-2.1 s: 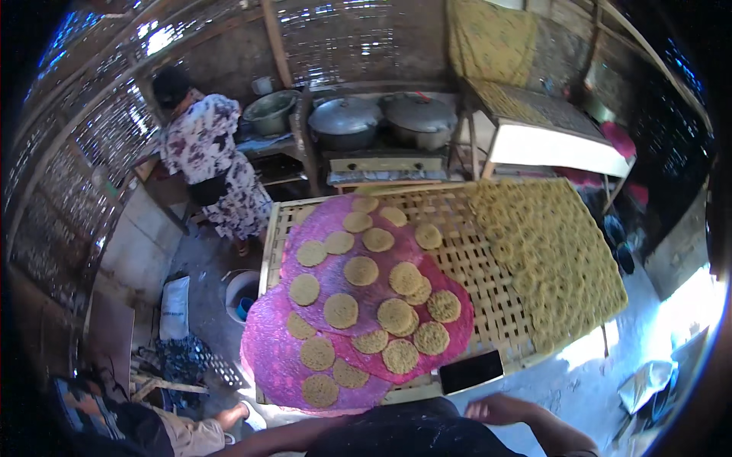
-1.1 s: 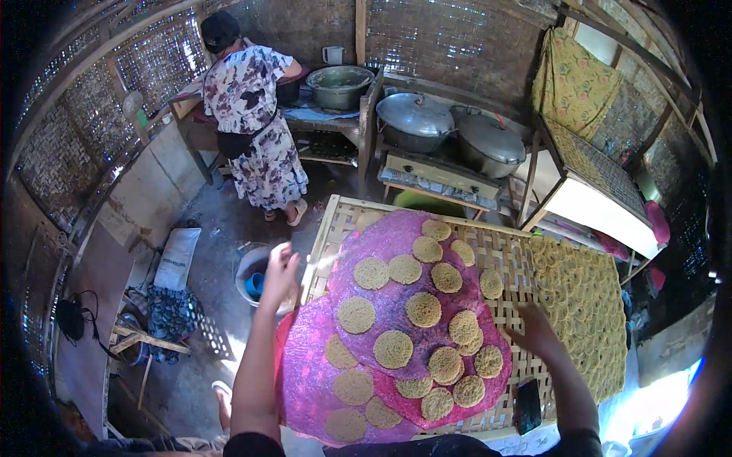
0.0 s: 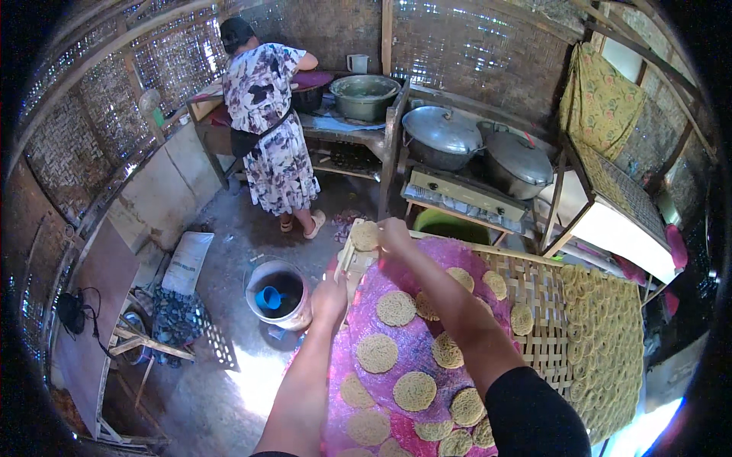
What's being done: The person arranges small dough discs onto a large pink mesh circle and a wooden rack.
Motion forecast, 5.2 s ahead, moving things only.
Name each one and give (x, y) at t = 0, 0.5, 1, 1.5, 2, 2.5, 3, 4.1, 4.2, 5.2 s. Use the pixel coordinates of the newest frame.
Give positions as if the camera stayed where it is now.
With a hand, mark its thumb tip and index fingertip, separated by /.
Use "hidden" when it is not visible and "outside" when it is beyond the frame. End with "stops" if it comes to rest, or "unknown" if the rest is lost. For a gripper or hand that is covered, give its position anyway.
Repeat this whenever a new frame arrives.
round dough disc: (425, 260) (393, 240) stops
round dough disc: (522, 319) (522, 319) (522, 319) (522, 319) (516, 317) (527, 259) (546, 254) (553, 277) (512, 288) (480, 364)
left hand: (343, 273)/(334, 278) (350, 273)/(336, 278) (345, 276)/(330, 280) (336, 268)/(328, 255) (333, 380)/(328, 361) (260, 414)/(253, 404) (253, 414)/(251, 408) (252, 415)/(250, 409) (255, 415)/(252, 409) (259, 406)/(259, 402)
right hand: (377, 233)/(379, 230) (402, 230)/(407, 223) (408, 231)/(408, 224) (533, 345)/(534, 341) (511, 310)/(518, 306) (533, 258)/(534, 255) (548, 249)/(547, 249) (545, 259)/(545, 256) (523, 277)/(520, 274) (485, 365)/(496, 341)

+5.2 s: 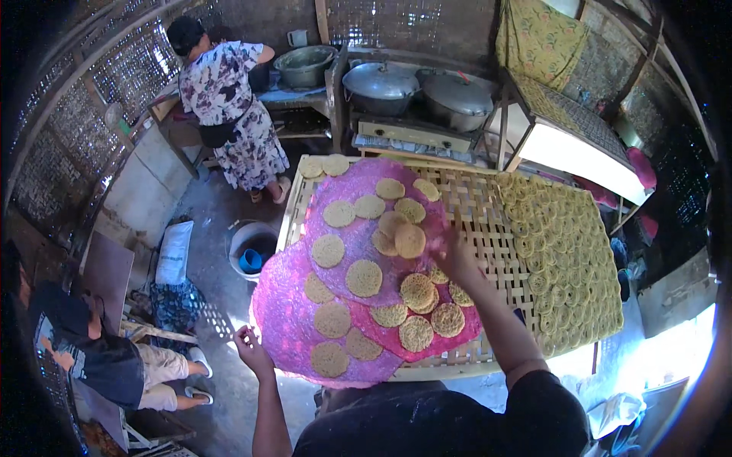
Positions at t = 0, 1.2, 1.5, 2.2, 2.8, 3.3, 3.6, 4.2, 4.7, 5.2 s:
purple-pink mesh circle: (374, 231) (372, 232) (379, 231) (442, 145) (393, 210) (377, 216) (409, 196) (481, 257) (487, 248) (487, 248)
round dough disc: (409, 240) (412, 242) (412, 243) (473, 135) (426, 210) (409, 217) (424, 195) hidden hidden hidden
left hand: (248, 331)/(247, 328) (312, 235)/(305, 233) (316, 224)/(311, 221) (347, 87)/(340, 83) (324, 204)/(320, 205) (316, 200)/(306, 205) (349, 160)/(344, 158) (410, 225)/(406, 220) (303, 272)/(296, 268) (326, 268)/(319, 256)
right hand: (426, 253)/(433, 232) (434, 221)/(442, 217) (435, 225)/(444, 225) (493, 90)/(496, 90) (449, 212)/(454, 218) (435, 202)/(438, 200) (457, 181)/(455, 174) (531, 247)/(532, 246) (402, 185)/(404, 186) (410, 188)/(415, 182)

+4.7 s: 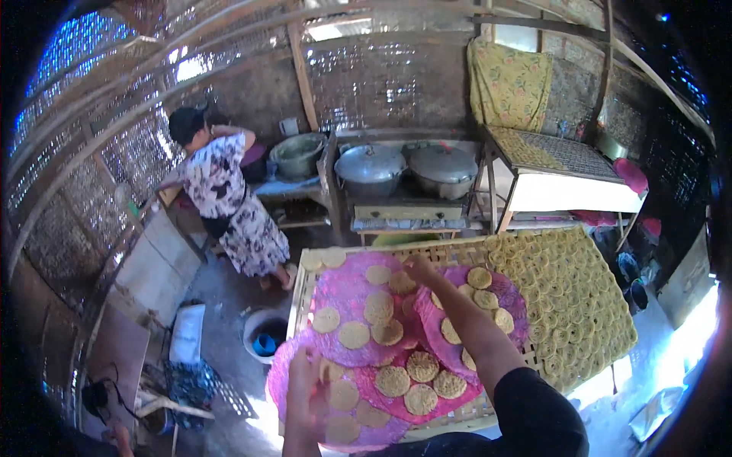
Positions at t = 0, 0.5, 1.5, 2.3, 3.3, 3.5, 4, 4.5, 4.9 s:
purple-pink mesh circle: (364, 303) (371, 302) (503, 247) (475, 316) (475, 316) (475, 316) hidden hidden hidden
red-pink mesh circle: hidden hidden hidden (372, 301) (381, 283) (371, 272) (477, 303) (471, 316) (471, 316)
round dough disc: hidden hidden hidden hidden hidden hidden (452, 280) (455, 301) (460, 299)
round dough disc: hidden hidden hidden hidden hidden hidden (467, 258) (473, 282) (473, 282)
left hand: (318, 353)/(311, 350) (339, 348)/(331, 339) (385, 314)/(386, 290) (323, 324)/(315, 318) (339, 295)/(336, 296) (328, 285)/(324, 289) (410, 319)/(404, 317) (287, 378)/(278, 372) (247, 418)/(241, 415)
right hand: (403, 268)/(405, 268) (413, 267)/(418, 261) (508, 221)/(507, 223) (416, 272)/(417, 270) (403, 257)/(406, 257) (408, 235)/(410, 236) (512, 262)/(511, 263) (478, 297)/(475, 288) (451, 293)/(449, 282)

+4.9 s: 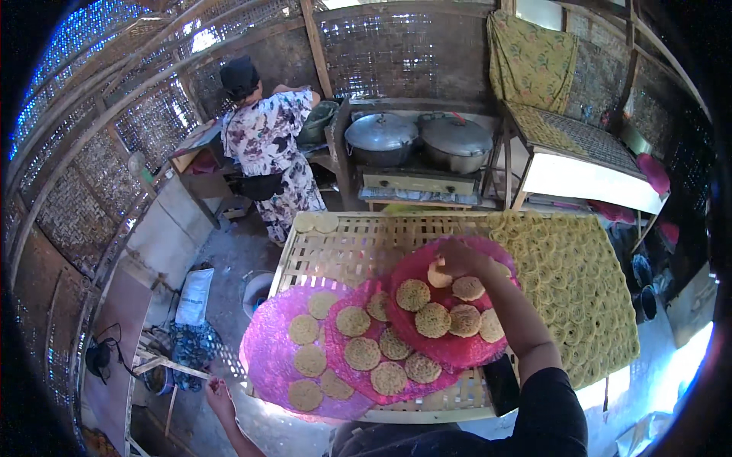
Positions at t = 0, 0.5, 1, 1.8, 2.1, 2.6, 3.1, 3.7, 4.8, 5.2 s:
light purple mesh circle: (307, 354) (318, 354) (321, 353) (327, 345) (318, 352) (310, 352) (319, 353) (314, 351) stops
round dough disc: (440, 274) (349, 221) stops
round dough disc: hidden hidden hidden (394, 214) (368, 225) stops
round dough disc: (457, 257) (457, 257) (457, 257) (457, 257) (457, 257) (445, 255) (404, 219) (395, 225) stops
round dough disc: (468, 288) (468, 288) (468, 288) (468, 288) (468, 288) (468, 288) (468, 288) (465, 286) (419, 224) (419, 224)
left hand: (221, 381)/(217, 377) (258, 365)/(261, 364) (254, 367)/(258, 364) (257, 364)/(261, 364) (255, 367)/(261, 372) (249, 359)/(257, 363) (254, 367)/(259, 369) (252, 364)/(253, 363) (254, 359)/(259, 365) (254, 355)/(258, 362)
right hand: (433, 267)/(433, 254) (359, 219)/(360, 223) (402, 255)/(405, 247) (394, 216)/(393, 212) (383, 221)/(379, 210) (466, 256)/(473, 253) (413, 219)/(415, 214) (475, 286)/(480, 280) (509, 268)/(515, 270) (499, 271)/(506, 268)

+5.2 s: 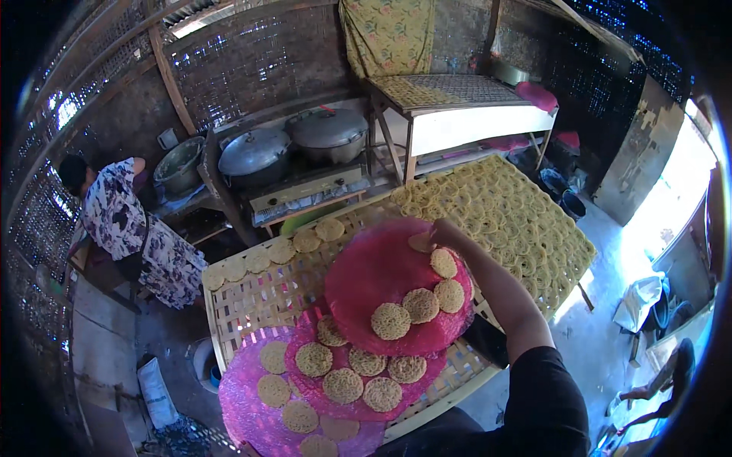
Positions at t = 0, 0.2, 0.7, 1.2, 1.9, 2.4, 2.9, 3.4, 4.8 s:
round dough disc: (422, 242) (400, 214) (351, 222) stops
round dough disc: (444, 263) (444, 263) (450, 261) (456, 260) (224, 294) (218, 296) stops
round dough disc: (274, 356) (274, 356) (274, 356) (274, 356) (274, 356) (273, 361) (276, 362) (232, 295) (236, 290)
round dough disc: (273, 390) (273, 390) (273, 390) (273, 390) (273, 390) (273, 390) (273, 390) (273, 390) (262, 271)
left hand: (244, 433)/(253, 436) (246, 436)/(255, 439) (247, 448)/(257, 452) (245, 443)/(248, 441) (264, 438)/(266, 436) stops
right hand: (429, 241)/(434, 235) (405, 206)/(409, 199) (373, 220)/(369, 211) (459, 258)/(453, 249) (229, 291)/(232, 288) (272, 351)/(264, 351) (286, 353)/(275, 352) (235, 284)/(231, 277) (273, 261)/(272, 255)

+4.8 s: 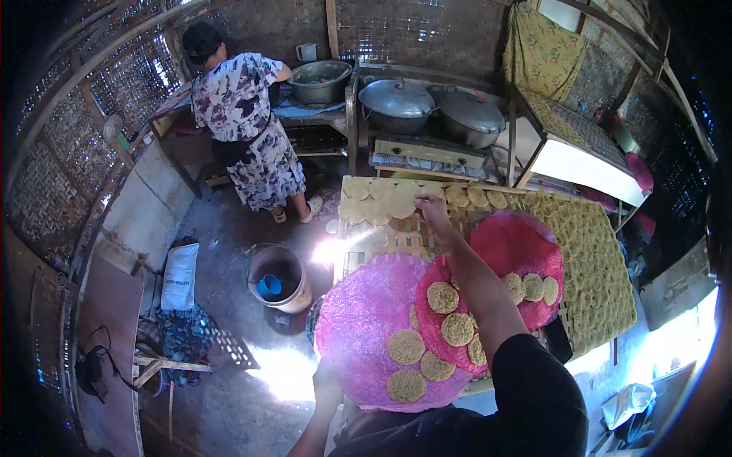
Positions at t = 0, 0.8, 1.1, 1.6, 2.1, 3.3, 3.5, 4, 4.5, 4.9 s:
round dough disc: (443, 297) (449, 233) (426, 212) stops
round dough disc: (462, 277) (462, 277) (462, 277) (461, 277) hidden (347, 239) stops
round dough disc: (457, 329) (457, 329) (457, 329) (457, 329) (457, 329) (457, 329) (458, 329) (397, 235) (373, 238) (373, 238)
right hand: (414, 202)/(413, 196) (450, 227)/(451, 221) (430, 210)/(429, 208) (460, 281)/(463, 273) (381, 215)/(379, 217) (405, 274)/(406, 262) (460, 339)/(457, 322) (411, 225)/(408, 222) (402, 332)/(396, 321) (410, 335)/(413, 330)

